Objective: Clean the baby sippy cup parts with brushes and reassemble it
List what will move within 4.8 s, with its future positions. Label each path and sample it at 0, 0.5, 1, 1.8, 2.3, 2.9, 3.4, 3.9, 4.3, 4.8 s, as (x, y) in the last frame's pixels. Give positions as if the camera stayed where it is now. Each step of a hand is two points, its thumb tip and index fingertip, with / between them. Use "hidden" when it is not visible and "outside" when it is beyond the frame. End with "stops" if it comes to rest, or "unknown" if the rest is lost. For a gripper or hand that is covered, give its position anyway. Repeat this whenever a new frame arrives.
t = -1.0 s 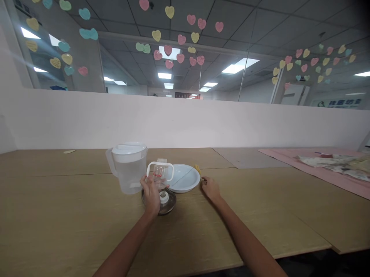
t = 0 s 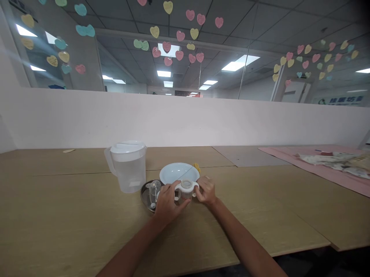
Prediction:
thin wire straw brush: (183, 175) (183, 175) (183, 175) (174, 177) (185, 142) (183, 139) (157, 160) (157, 164) (157, 166) (152, 173)
clear silicone nipple with straw: (153, 202) (153, 202) (152, 195) (152, 186) (151, 193) (164, 178) (167, 181) stops
left hand: (188, 200)/(180, 182) (190, 203)/(181, 188) (178, 192)/(175, 184) (150, 187)/(151, 186) (148, 191)/(150, 186) (164, 177)/(167, 175) (169, 181)/(173, 182) (169, 181)/(172, 184) (168, 181)/(172, 183) (168, 183)/(171, 188)
right hand: (195, 186)/(197, 191) (196, 190)/(191, 188) (198, 192)/(192, 190) (181, 175)/(180, 177) (183, 150)/(181, 150) (184, 148)/(188, 125) (168, 167)/(161, 166) (166, 168)/(161, 170) (164, 170)/(162, 171) (162, 155)/(166, 168)

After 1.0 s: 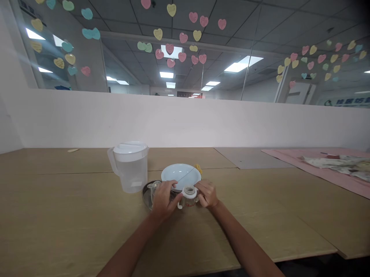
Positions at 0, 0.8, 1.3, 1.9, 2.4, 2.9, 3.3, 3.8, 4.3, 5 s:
thin wire straw brush: (184, 176) (176, 178) (188, 143) (185, 140) (160, 161) (160, 165) (161, 167) (156, 174) (159, 179) hidden
clear silicone nipple with straw: (154, 195) (154, 186) (153, 193) (165, 179) (169, 182) (169, 181) (169, 181) (170, 181) (169, 183) (163, 182)
left hand: (180, 193)/(177, 185) (151, 187)/(153, 186) (150, 191)/(152, 186) (166, 178)/(169, 176) (171, 182)/(175, 183) (171, 182)/(174, 185) (170, 182)/(174, 184) (170, 183)/(173, 188) (170, 184)/(171, 189) (167, 181)/(170, 184)
right hand: (200, 194)/(194, 191) (182, 176)/(181, 178) (186, 151)/(183, 151) (186, 149)/(191, 126) (170, 168)/(163, 167) (168, 169)/(163, 170) (166, 171)/(164, 171) (164, 156)/(168, 169) (160, 164)/(166, 172) (159, 172)/(166, 175)

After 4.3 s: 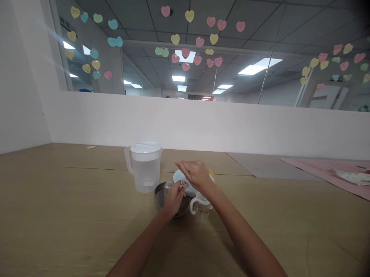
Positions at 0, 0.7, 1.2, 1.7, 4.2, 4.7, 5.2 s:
thin wire straw brush: (186, 180) hidden hidden hidden (199, 180) (195, 178) (194, 177)
clear silicone nipple with straw: (184, 185) (178, 184) (180, 181) (184, 182) (189, 182) (177, 176) (176, 173)
left hand: (184, 186)/(186, 192) (182, 183)/(184, 187) (183, 182)/(184, 187) (184, 184)/(188, 186) (182, 184)/(190, 180) (178, 180)/(182, 178) (182, 178)/(183, 178)
right hand: (178, 164)/(183, 174) (175, 173)/(181, 176) (181, 169)/(184, 175) (208, 155)/(217, 181) (219, 161)/(222, 181) (220, 148)/(219, 157) (200, 166)/(201, 167)

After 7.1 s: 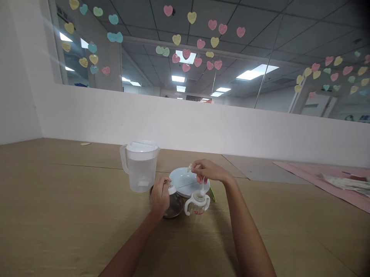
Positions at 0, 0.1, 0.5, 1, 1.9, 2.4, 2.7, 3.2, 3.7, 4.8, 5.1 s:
clear silicone nipple with straw: (192, 170) (191, 170) (194, 178) (187, 177) (181, 177) (179, 176) (178, 176) (175, 177) (175, 174) (177, 171) (179, 171)
white screw collar ring: (172, 189) (171, 187) (170, 181) (176, 181) (179, 180) (177, 178) (177, 179) (173, 181) (173, 177) (176, 175) (177, 174)
left hand: (166, 182)/(171, 185) (165, 181)/(170, 183) (165, 179)/(168, 178) (174, 180)/(176, 180) (179, 179)/(179, 176) (178, 178)/(179, 178) (175, 179)/(178, 172) (172, 180)/(175, 175) (170, 178)/(175, 172) (180, 179)/(177, 167) (181, 179)/(180, 168)
right hand: (192, 172)/(192, 174) (192, 175)/(192, 175) (200, 188)/(189, 182) (187, 187)/(185, 176) (179, 173)/(181, 176) (175, 171)/(181, 181) (174, 171)/(183, 179) (170, 169)/(178, 176) (170, 166)/(178, 174) (180, 168)/(177, 168) (182, 168)/(178, 168)

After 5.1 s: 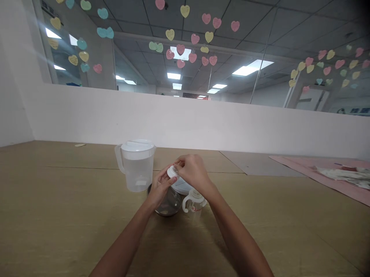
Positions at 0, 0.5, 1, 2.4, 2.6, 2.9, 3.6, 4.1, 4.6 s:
clear silicone nipple with straw: (175, 168) (205, 171) (199, 179) (196, 185) stops
white screw collar ring: (172, 172) (203, 179) (198, 186) (196, 190) stops
left hand: (177, 177)/(176, 166) (196, 202)/(190, 180) (194, 202)/(192, 184) (195, 202)/(194, 185) (196, 202)/(194, 185) (195, 202)/(193, 184) (192, 201)/(191, 183) (194, 203)/(194, 184) (163, 188)/(163, 181)
right hand: (178, 166)/(174, 166) (203, 172)/(205, 172) (201, 182)/(198, 180) (199, 183)/(183, 182) (201, 185)/(183, 176) (197, 187)/(189, 177) (193, 195)/(197, 188) (194, 195)/(198, 189) (192, 197)/(198, 188)

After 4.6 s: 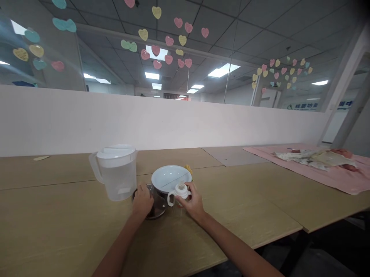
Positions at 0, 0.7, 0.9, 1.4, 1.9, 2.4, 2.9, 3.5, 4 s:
clear plastic dome cap: (149, 192) (168, 184) (176, 185) (178, 187) (180, 188) (179, 187) (178, 186) (179, 185) (189, 181)
left hand: (148, 193)/(148, 186) (171, 190)/(169, 182) (175, 193)/(174, 184) (177, 195)/(177, 181) (179, 196)/(180, 181) (179, 197)/(178, 182) (153, 186)/(141, 172) (183, 205)/(175, 182) (184, 205)/(174, 180)

